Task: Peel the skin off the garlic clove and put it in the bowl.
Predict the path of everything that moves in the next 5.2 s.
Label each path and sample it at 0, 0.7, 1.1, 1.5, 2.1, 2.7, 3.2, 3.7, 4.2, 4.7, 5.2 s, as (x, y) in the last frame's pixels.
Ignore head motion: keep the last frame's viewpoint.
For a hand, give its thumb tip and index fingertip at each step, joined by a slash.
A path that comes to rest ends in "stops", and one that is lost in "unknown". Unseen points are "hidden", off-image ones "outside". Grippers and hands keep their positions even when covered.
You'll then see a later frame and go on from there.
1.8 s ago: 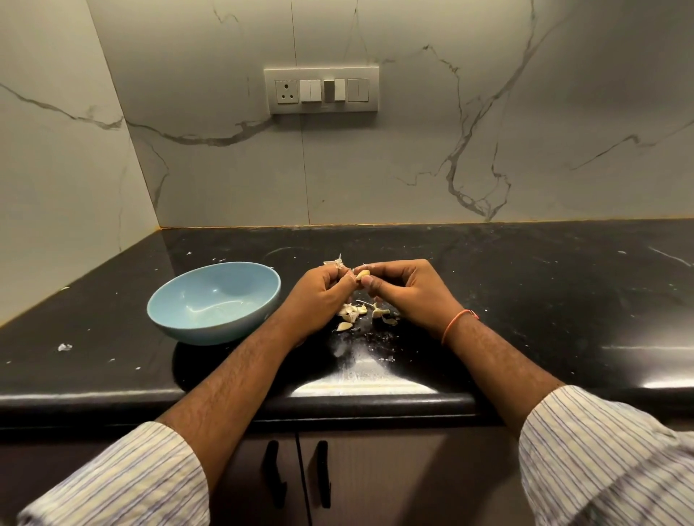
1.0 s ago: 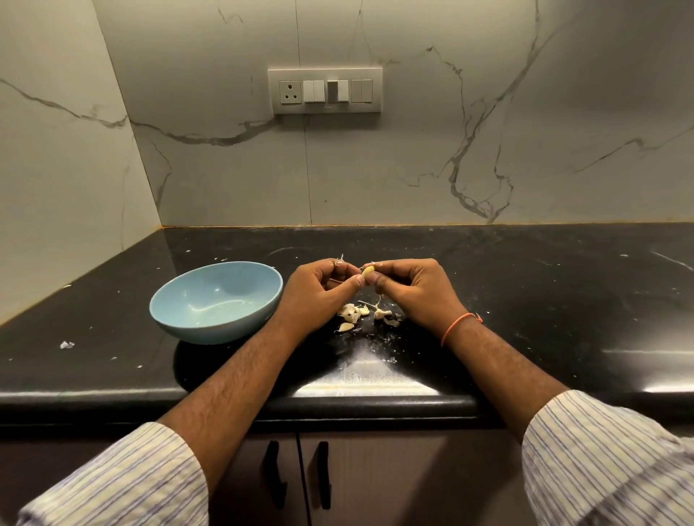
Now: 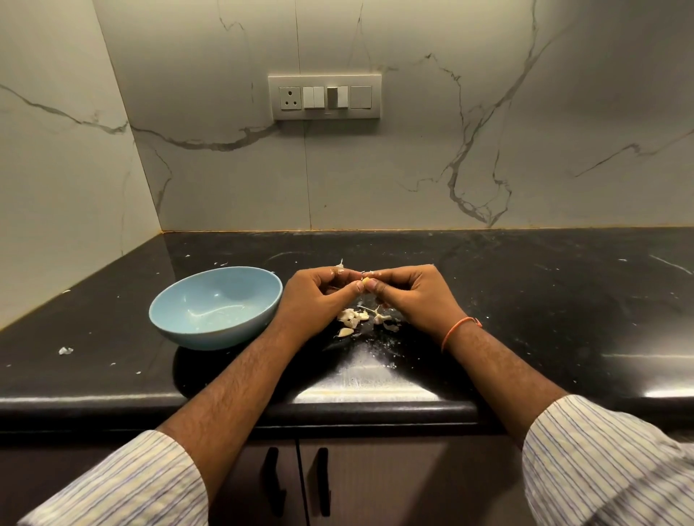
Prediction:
left hand: (361, 284)/(361, 277) (368, 296)/(365, 297) (367, 295)/(361, 302) (370, 292)/(361, 296) (364, 287)/(363, 277) (363, 289)/(361, 274) (365, 283)/(362, 274) (366, 286)/(365, 276) (363, 288)/(361, 291) (363, 284)/(359, 290) (361, 282)/(366, 272)
right hand: (369, 286)/(366, 276) (371, 288)/(373, 283) (372, 291)/(374, 287) (370, 294)/(371, 290) (367, 294)/(369, 282) (372, 283)/(371, 274) (378, 279)/(373, 273) (376, 280)/(372, 272) (372, 289)/(366, 277) (370, 292)/(365, 280) (371, 285)/(375, 267)

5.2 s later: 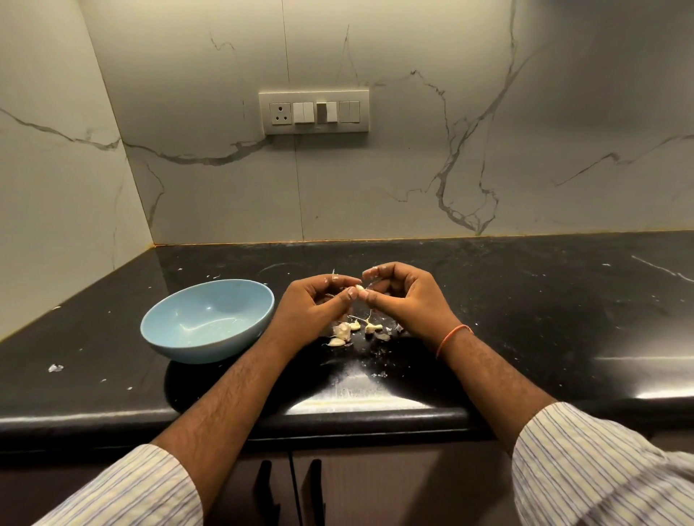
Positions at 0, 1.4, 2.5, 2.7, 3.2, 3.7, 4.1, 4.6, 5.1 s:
garlic clove: (359, 290) hidden (196, 331) stops
garlic clove: hidden hidden (341, 316) (345, 316) (352, 314) (359, 311) (357, 297) (348, 300) (351, 300)
left hand: (351, 293)/(356, 283) (293, 295)/(297, 283) (336, 323)/(335, 309) (339, 322)/(335, 309) (334, 321)/(336, 304) (342, 308)/(342, 294) (351, 304)/(350, 296) (348, 302)/(345, 307) (345, 299)/(346, 299)
right hand: (361, 295)/(364, 278) (326, 294)/(326, 294) (343, 327)/(344, 312) (345, 326)/(352, 313) (366, 310)/(357, 306) (362, 315)/(359, 304) (363, 303)/(361, 290) stops

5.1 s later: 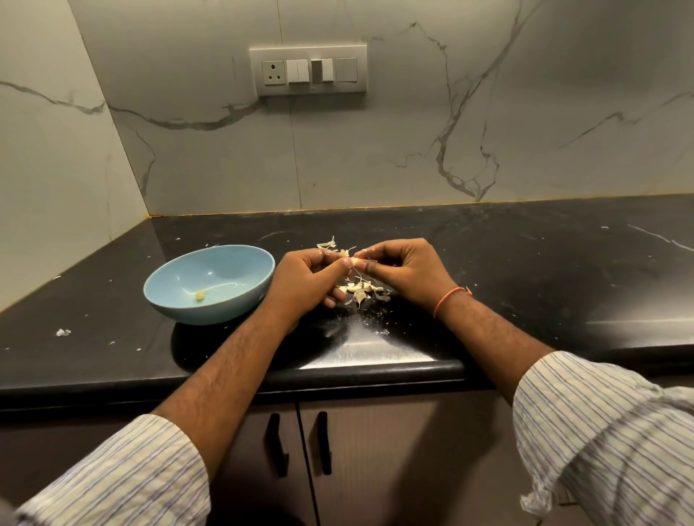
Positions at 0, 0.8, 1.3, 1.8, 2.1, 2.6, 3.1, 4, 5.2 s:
right hand: (360, 266)/(360, 257) (364, 260)/(360, 258) (364, 260)/(365, 260) (364, 264)/(363, 259) (363, 268)/(362, 260) (359, 275)/(357, 262) (362, 274)/(361, 266) (359, 263)/(357, 274) (359, 263)/(358, 254)

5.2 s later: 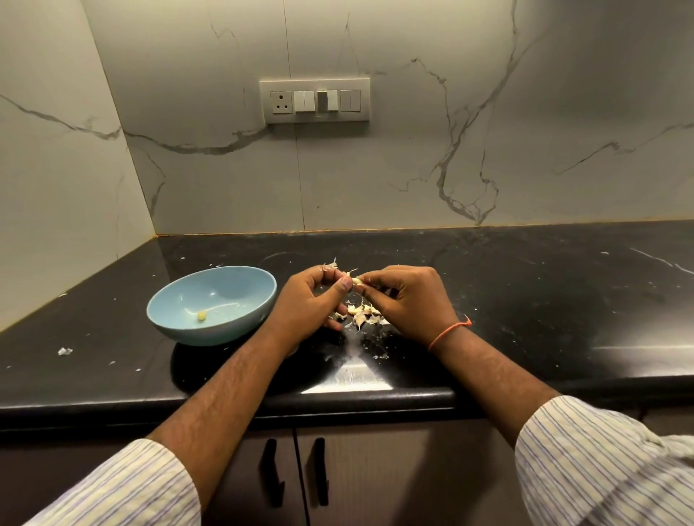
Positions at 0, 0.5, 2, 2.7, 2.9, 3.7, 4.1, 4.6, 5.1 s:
left hand: (348, 281)/(348, 282) (350, 282)/(353, 285) (352, 288)/(354, 281) (352, 292)/(350, 287) (349, 291)/(348, 289) (348, 288)/(346, 292) (354, 289)/(352, 283) (352, 291)/(352, 282) (358, 297)/(355, 288)

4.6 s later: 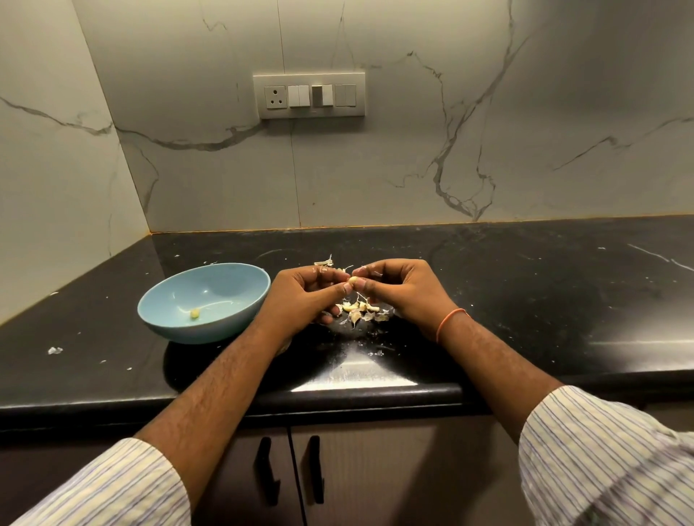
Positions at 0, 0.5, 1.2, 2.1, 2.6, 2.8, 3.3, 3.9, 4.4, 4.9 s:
garlic clove: (352, 282) (357, 287) (355, 290) (352, 290) (353, 286) (354, 285) (351, 281) (235, 285) (223, 300) (210, 314)
left hand: (346, 288)/(347, 279) (353, 294)/(350, 284) (347, 288)/(349, 290) (352, 296)/(351, 295) (344, 288)/(346, 288) (352, 287)/(351, 281) (346, 283)/(347, 281) (205, 248)/(207, 246) (307, 255)/(297, 280) (339, 302)/(343, 296)
right hand: (360, 286)/(358, 274) (358, 291)/(356, 277) (357, 294)/(353, 279) (356, 295)/(356, 287) (360, 288)/(357, 281) (359, 289)/(359, 280) (359, 287)/(357, 277) (235, 272)/(236, 266) (334, 241)/(339, 274) (353, 316)/(354, 301)

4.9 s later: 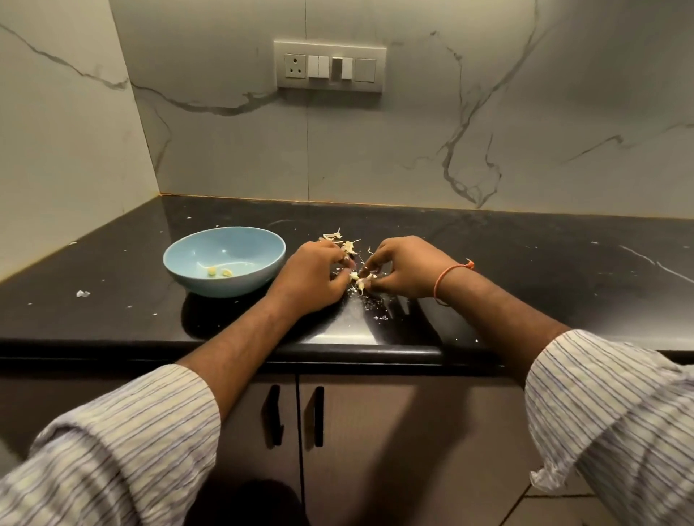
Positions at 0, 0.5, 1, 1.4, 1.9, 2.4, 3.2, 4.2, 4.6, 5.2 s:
garlic clove: (365, 282) (365, 273) (361, 258) (360, 260) (365, 261) (360, 260) hidden (357, 256) stops
left hand: (348, 270)/(353, 265) (362, 274)/(360, 270) (355, 261)/(355, 252) (356, 266)/(356, 257) (360, 264)/(361, 259) (359, 264)/(357, 258) (340, 261)/(349, 252) (356, 258)/(357, 252) (352, 262)/(349, 265) (352, 257)/(354, 257)
right hand: (362, 283)/(362, 271) (362, 277)/(367, 276) (370, 263)/(371, 258) (366, 266)/(365, 255) (366, 268)/(369, 255) (363, 265)/(364, 258) (375, 276)/(372, 278) (359, 262)/(358, 260) (364, 265)/(364, 273) (362, 261)/(360, 262)

